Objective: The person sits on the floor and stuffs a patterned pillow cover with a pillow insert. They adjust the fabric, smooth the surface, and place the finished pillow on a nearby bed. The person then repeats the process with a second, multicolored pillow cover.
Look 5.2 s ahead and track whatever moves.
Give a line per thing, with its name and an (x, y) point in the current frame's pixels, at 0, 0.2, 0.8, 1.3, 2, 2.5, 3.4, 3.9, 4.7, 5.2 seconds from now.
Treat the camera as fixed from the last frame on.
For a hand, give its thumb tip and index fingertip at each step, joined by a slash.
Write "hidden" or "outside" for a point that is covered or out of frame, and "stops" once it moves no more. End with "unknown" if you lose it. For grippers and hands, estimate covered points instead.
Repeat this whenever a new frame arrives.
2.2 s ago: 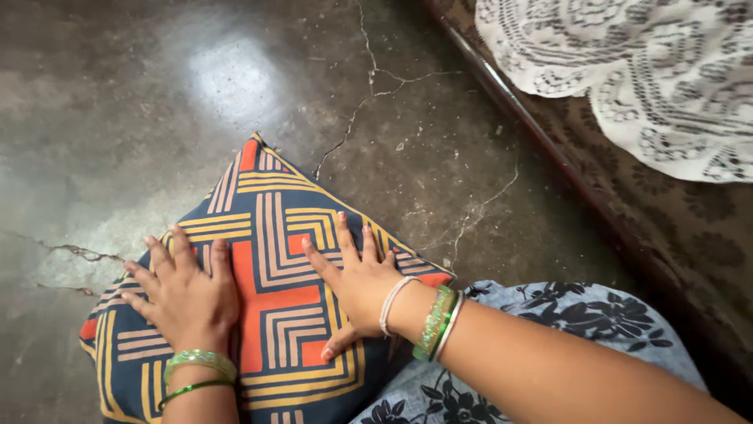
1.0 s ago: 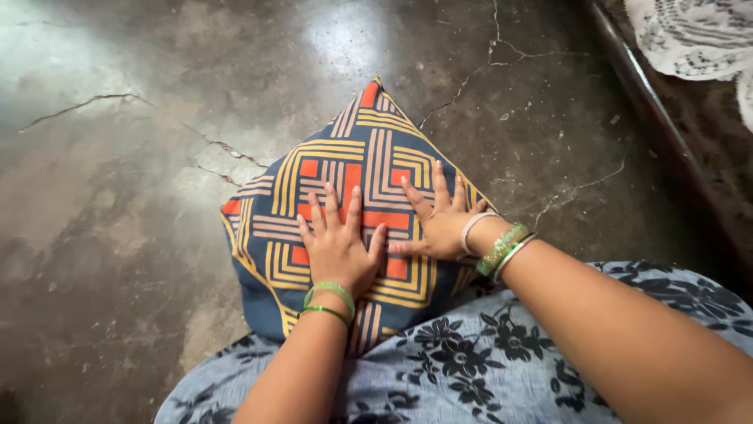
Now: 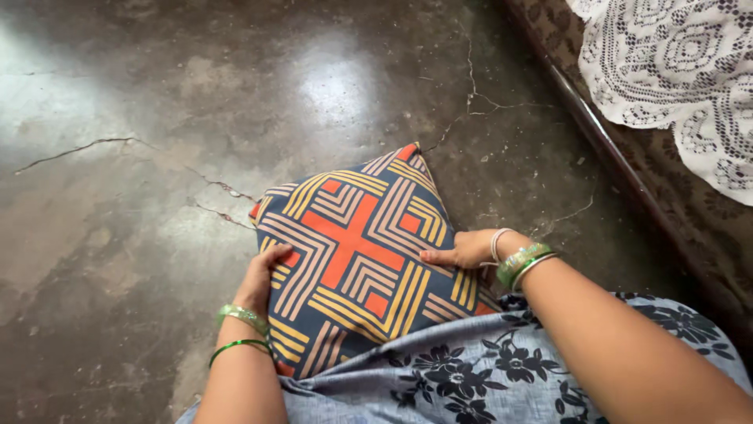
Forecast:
navy geometric patterned pillow: (359, 259) (356, 260) (356, 260) (356, 260) (373, 270) (371, 267) (363, 260) (374, 249) (372, 244) (365, 253)
left hand: (286, 248)/(298, 254) (184, 241)/(191, 253) (188, 243)/(199, 247) (191, 243)/(201, 236) (263, 233)/(242, 210) (228, 217)/(248, 199) (294, 228)/(274, 215) (320, 239)/(293, 258) (325, 251)/(280, 268) (349, 273)/(307, 273)
right hand: (425, 256)/(456, 254) (464, 170)/(499, 156) (495, 163)/(491, 164) (469, 160)/(480, 155) (469, 169)/(461, 158) (442, 165)/(446, 135) (419, 193)/(426, 180) (423, 212)/(426, 222) (442, 224)/(477, 221) (435, 201)/(428, 190)

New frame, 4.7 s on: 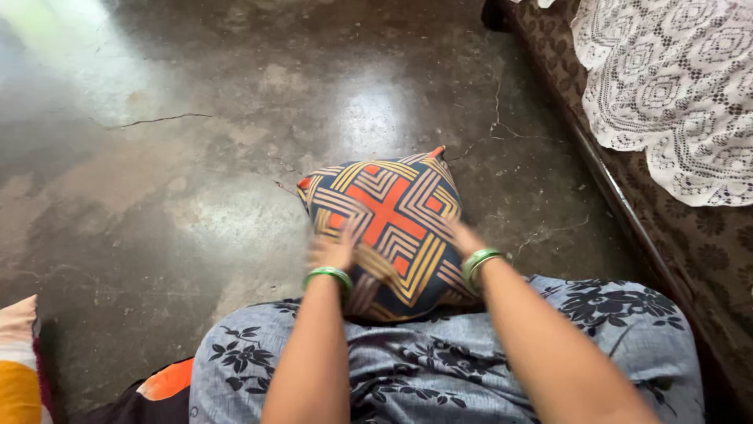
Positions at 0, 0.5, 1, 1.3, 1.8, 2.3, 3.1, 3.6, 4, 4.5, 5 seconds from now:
navy geometric patterned pillow: (388, 230) (383, 226) (389, 254) (381, 254) (381, 254) (383, 254) (383, 240) stops
left hand: (350, 223)/(309, 236) (370, 232)/(335, 231) (331, 233)/(334, 257) (213, 228)/(228, 237) (237, 209)/(242, 214) (323, 211)/(307, 209) (216, 211)/(223, 209) (272, 209)/(259, 190) (256, 190)/(251, 185) (248, 203)/(247, 209) (316, 216)/(292, 244)
right hand: (450, 218)/(480, 225) (446, 189)/(442, 184) (466, 191)/(490, 182) (492, 197)/(508, 204) (508, 202)/(515, 207) (434, 212)/(453, 207) (500, 197)/(503, 198) (498, 190)/(503, 189) (487, 172)/(471, 169) (486, 188)/(496, 196) (442, 231)/(453, 251)

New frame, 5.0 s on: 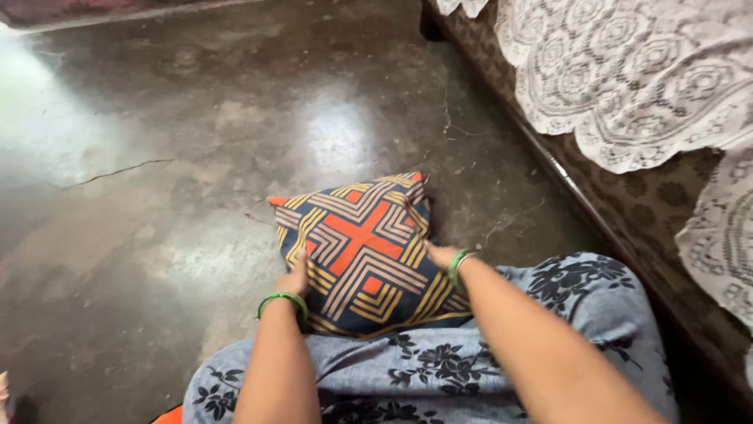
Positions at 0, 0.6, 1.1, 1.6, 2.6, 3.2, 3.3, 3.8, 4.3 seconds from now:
navy geometric patterned pillow: (362, 253) (380, 265) (389, 242) (415, 224) (397, 241) (394, 244) (390, 245) (388, 254) (389, 268)
left hand: (298, 247)/(279, 279) (309, 247)/(282, 238) (361, 223)/(332, 200) (360, 183)/(350, 173) (346, 199)/(343, 210) (319, 185)/(309, 186) (360, 210)/(333, 192) (371, 204)/(344, 173) (384, 226)/(361, 207)
right hand: (419, 240)/(434, 257) (456, 210)/(464, 196) (438, 188)/(447, 173) (426, 181)/(435, 167) (408, 177)/(399, 193) (393, 216)/(401, 193) (389, 222)/(405, 183) (398, 215)/(419, 159) (405, 254)/(410, 213)

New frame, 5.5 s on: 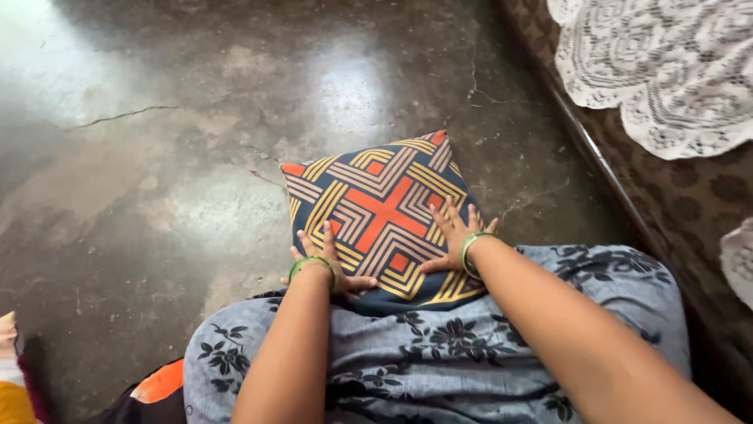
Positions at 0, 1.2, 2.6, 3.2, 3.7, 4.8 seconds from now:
navy geometric patterned pillow: (379, 221) (383, 223) (400, 223) (392, 219) (390, 213) (413, 199)
left hand: (376, 289)/(324, 223) (447, 176)/(437, 156) (376, 201)/(343, 181) (367, 247)/(308, 226) (331, 230)/(323, 224) (279, 185)/(256, 152)
right hand: (422, 274)/(433, 208) (409, 279)/(422, 270) (402, 288)/(428, 269) (419, 247)/(451, 198) (463, 200)/(464, 210) (548, 127)/(546, 128)

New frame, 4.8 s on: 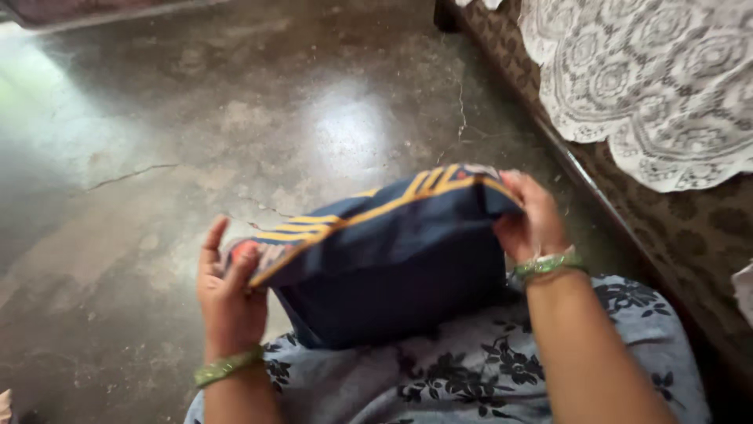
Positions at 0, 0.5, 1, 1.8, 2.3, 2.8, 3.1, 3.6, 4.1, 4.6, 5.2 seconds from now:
navy geometric patterned pillow: (382, 253) (435, 390) outside outside outside outside outside (444, 406) hidden hidden hidden
left hand: (249, 248)/(226, 215) outside/(247, 409) (358, 297)/(347, 283) (343, 375)/(292, 365) (313, 400)/(265, 402) (321, 395)/(334, 387) (305, 376)/(324, 358) (308, 333)/(312, 323) unknown
right hand: (512, 169)/(510, 170) (631, 313)/(609, 293) (476, 278)/(454, 235) (483, 356)/(495, 312) (561, 357)/(599, 320) (541, 311)/(560, 287) (540, 338)/(506, 329) (528, 303)/(514, 312) unknown

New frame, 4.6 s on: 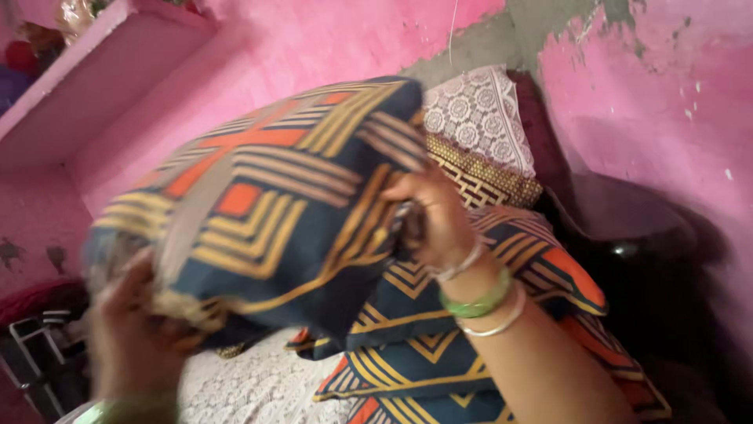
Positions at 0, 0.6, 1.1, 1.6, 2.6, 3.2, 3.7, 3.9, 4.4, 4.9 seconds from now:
navy geometric patterned pillow: (265, 206) (417, 226) (411, 242) (391, 234) hidden hidden hidden hidden hidden hidden
left hand: (157, 260)/(173, 245) (328, 253)/(329, 258) (304, 302)/(300, 291) (217, 420)/(227, 413) unknown
right hand: (393, 189)/(376, 160) (493, 179)/(514, 142) (563, 193)/(593, 166) (404, 286)/(412, 277) outside outside outside outside outside outside

